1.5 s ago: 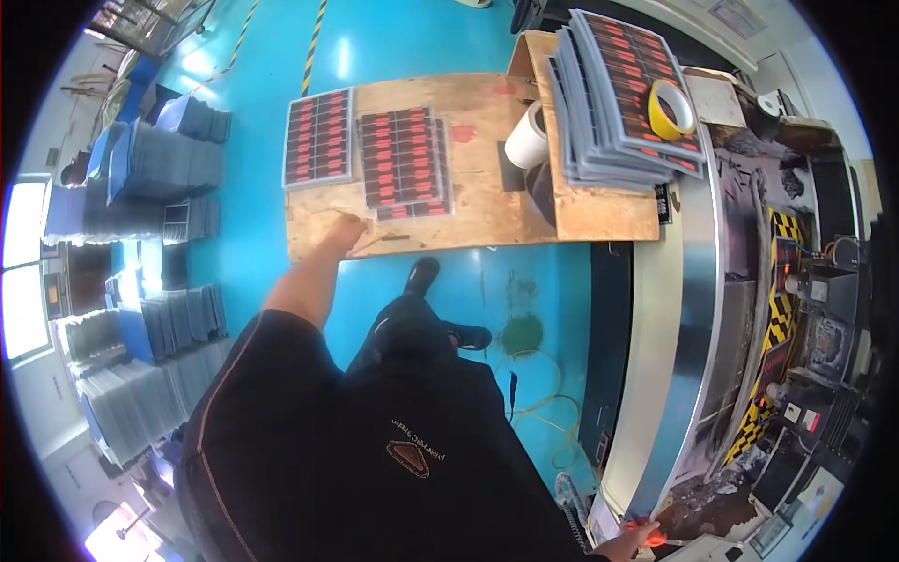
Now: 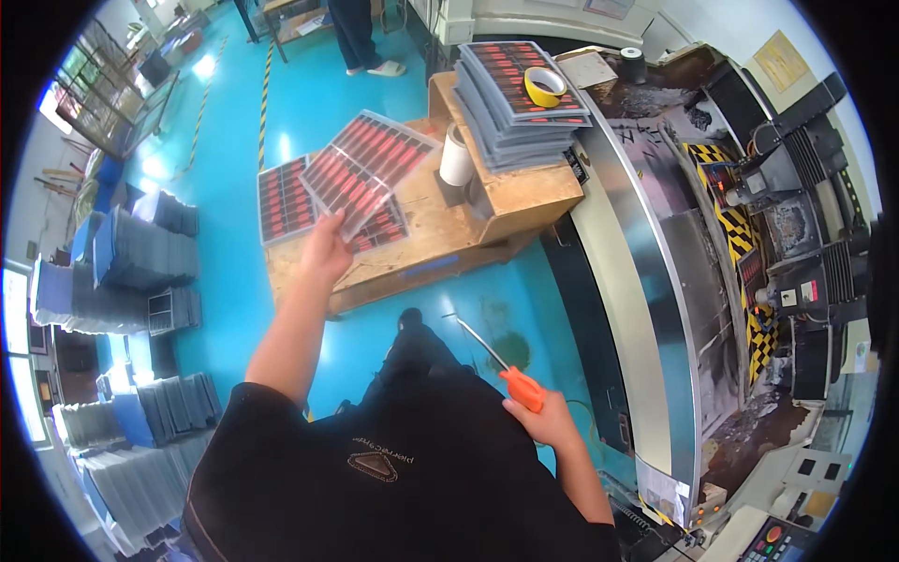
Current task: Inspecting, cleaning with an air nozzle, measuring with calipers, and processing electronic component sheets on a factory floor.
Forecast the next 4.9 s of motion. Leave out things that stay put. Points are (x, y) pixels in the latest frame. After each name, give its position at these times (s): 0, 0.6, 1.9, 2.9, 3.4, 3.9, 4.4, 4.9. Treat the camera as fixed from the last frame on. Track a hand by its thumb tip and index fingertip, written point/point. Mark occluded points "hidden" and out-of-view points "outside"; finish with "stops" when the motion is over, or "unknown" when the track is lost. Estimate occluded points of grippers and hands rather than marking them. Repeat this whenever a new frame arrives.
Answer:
orange air blow gun: (521, 388) (711, 432) (712, 453) stops
clear sheet of red and black components: (365, 171) (623, 281) (651, 359) (645, 360) (637, 360) (629, 370) (622, 387) (611, 364)
left hand: (346, 209)/(346, 202) (557, 308)/(572, 275) (578, 376)/(584, 360) (579, 373)/(594, 344) (579, 383)/(593, 362) (603, 380)/(606, 365) (597, 398)/(596, 393) (601, 391)/(603, 391)
right hand: (506, 403)/(513, 392) (706, 424)/(713, 430) (667, 425)/(669, 411) (665, 419)/(667, 402) (655, 413)/(655, 399) (599, 426)/(626, 410) (596, 423)/(614, 416) (599, 418)/(616, 410)

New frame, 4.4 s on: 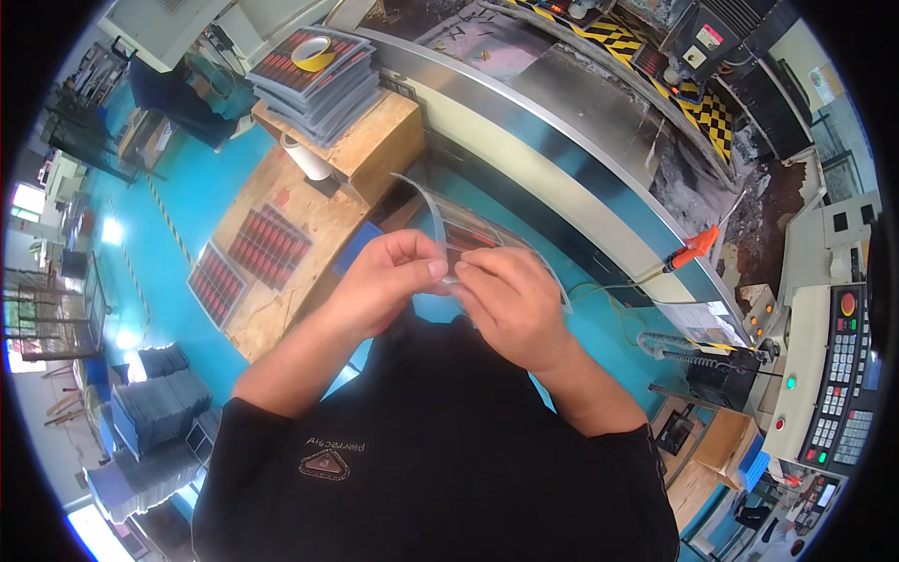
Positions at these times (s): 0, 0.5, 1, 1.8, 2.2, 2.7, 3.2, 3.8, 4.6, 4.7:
clear sheet of red and black components: (478, 236) (447, 222) (441, 217) (474, 198) (464, 197) (466, 192) (454, 194) (475, 196) (485, 171) (484, 176)
left hand: (438, 263)/(439, 260) (439, 254)/(450, 252) (441, 253)/(446, 254) (453, 256)/(459, 261) (454, 247)/(467, 243) (459, 254)/(472, 249) (449, 248)/(463, 240) (437, 252)/(450, 217) (450, 268)/(467, 228) (451, 267)/(466, 229)
right hand: (463, 290)/(466, 270) (468, 283)/(473, 263) (464, 285)/(470, 264) (470, 277)/(478, 251) (478, 259)/(481, 240) (479, 255)/(485, 237) (478, 259)/(479, 238) (471, 264)/(473, 247) (481, 246)/(485, 227) (482, 244)/(486, 225)

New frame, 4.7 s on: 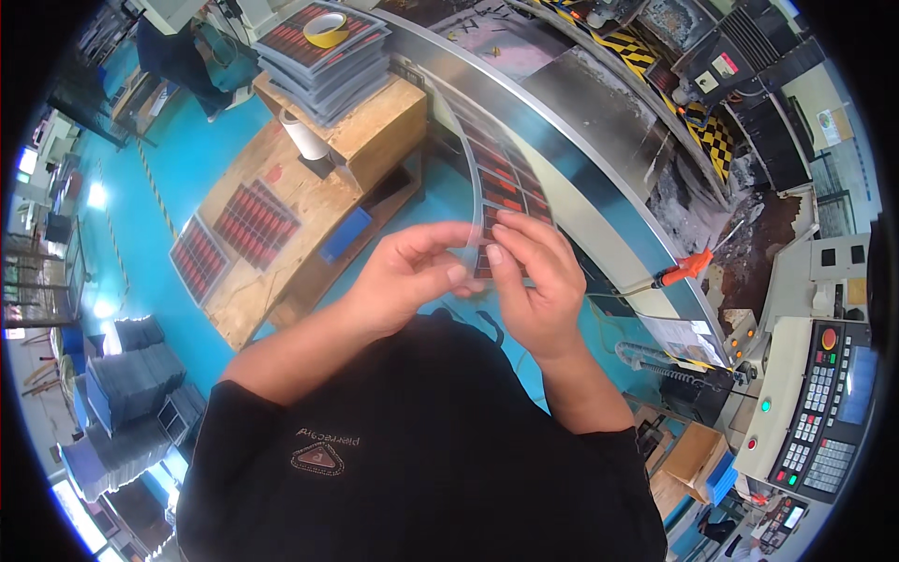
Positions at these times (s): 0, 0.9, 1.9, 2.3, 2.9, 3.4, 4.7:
clear sheet of red and black components: (503, 180) (492, 193) (524, 196) (515, 201) (489, 211) (515, 209) (501, 209)
left hand: (459, 270)/(477, 232) (462, 268)/(477, 231) (449, 290)/(467, 216) (446, 305)/(468, 230) (443, 311)/(469, 241) (436, 298)/(461, 222) (394, 247)/(418, 173)
right hand: (494, 249)/(501, 231) (496, 237)/(501, 226) (484, 273)/(491, 256) (489, 256)/(498, 231) (484, 254)/(491, 236) (535, 255)/(538, 228) (553, 266)/(539, 248)

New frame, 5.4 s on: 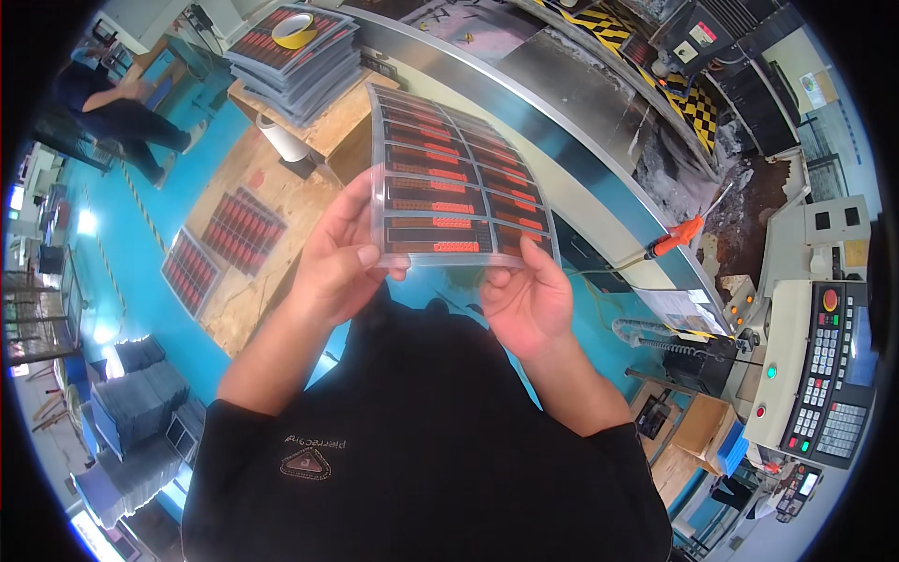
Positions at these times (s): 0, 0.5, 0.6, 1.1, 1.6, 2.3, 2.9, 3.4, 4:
clear sheet of red and black components: (461, 180) (463, 165) (469, 162) (482, 149) (491, 167) (491, 152) (500, 172) (487, 196) (488, 194)
left hand: (376, 249)/(385, 166) (362, 264)/(369, 175) (360, 270)/(369, 178) (360, 269)/(368, 186) (376, 254)/(393, 189) (422, 230)/(445, 205) (420, 224)/(443, 208) (373, 209)/(422, 170) (389, 178)/(404, 162)
right hand: (530, 237)/(510, 228) (527, 240)/(509, 224) (528, 246)/(510, 228) (523, 264)/(504, 234) (496, 282)/(490, 237) (483, 266)/(487, 222) (478, 240)/(485, 207) (541, 274)/(556, 204) (524, 354)/(501, 318)

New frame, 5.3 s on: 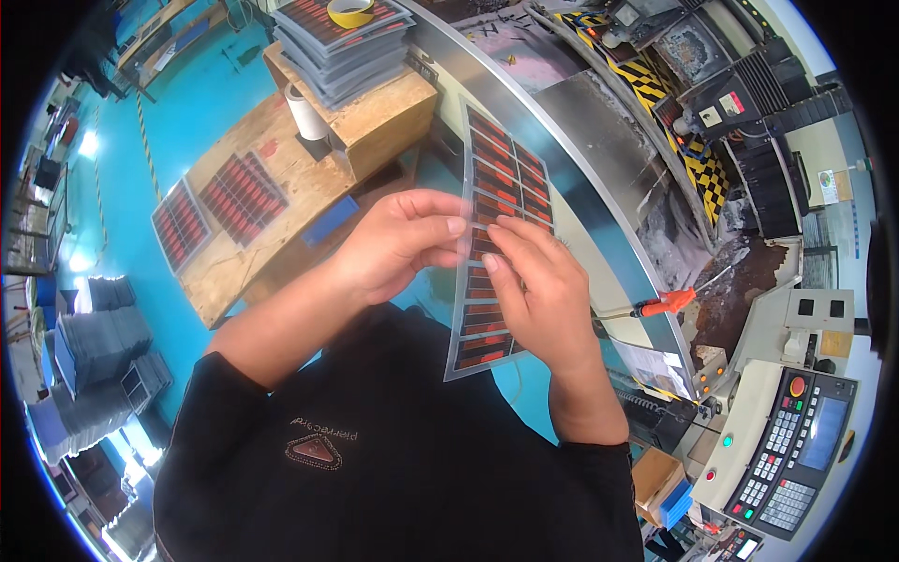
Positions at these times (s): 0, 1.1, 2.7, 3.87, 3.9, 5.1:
orange air blow gun: (670, 302) (670, 302) (670, 302) (670, 302) (670, 302) (700, 319)
clear sheet of red and black components: (501, 236) (371, 210) (273, 199) (442, 212) (460, 220) (472, 190)
left hand: (456, 219)/(466, 211) (323, 215)/(329, 206) (231, 216)/(221, 223) (350, 140)/(393, 148) (359, 146)/(409, 155) (405, 190)/(442, 160)
right hand: (494, 259)/(499, 232) (521, 254)/(525, 244) (293, 214)/(299, 210) (539, 273)/(515, 249) (545, 279)/(529, 252) (688, 311)/(688, 312)

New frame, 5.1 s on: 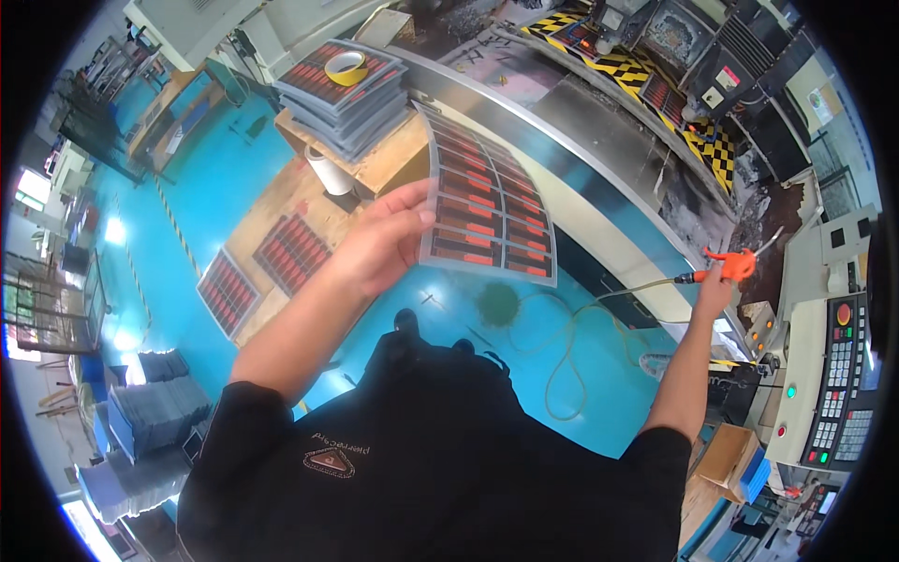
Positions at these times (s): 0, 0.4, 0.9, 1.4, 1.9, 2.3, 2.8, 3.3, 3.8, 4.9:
orange air blow gun: (730, 267) (562, 338) (558, 311) (562, 289) (575, 295) (586, 304) (563, 287) (570, 328) (701, 252) (689, 241)
clear sheet of red and black components: (489, 200) (496, 137) (528, 147) (529, 155) (521, 157) (516, 152) (525, 161) (495, 148) (558, 213) (540, 215)
left hand: (434, 211)/(458, 182) (460, 154)/(478, 133) (488, 162)/(504, 140) (485, 177)/(506, 155) (478, 185)/(496, 157) (474, 182)/(493, 155) (482, 187)/(502, 164) (455, 170)/(473, 144) (475, 215)/(497, 188) (506, 288)/(526, 248)
right hand: (717, 263)/(719, 264) (554, 365)/(582, 350) (547, 342)/(578, 339) (548, 321)/(579, 322) (562, 324)/(589, 326) (568, 331)/(593, 337) (549, 315)/(576, 322) (565, 350)/(584, 339) (698, 241)/(708, 237) (537, 253)/(543, 243)

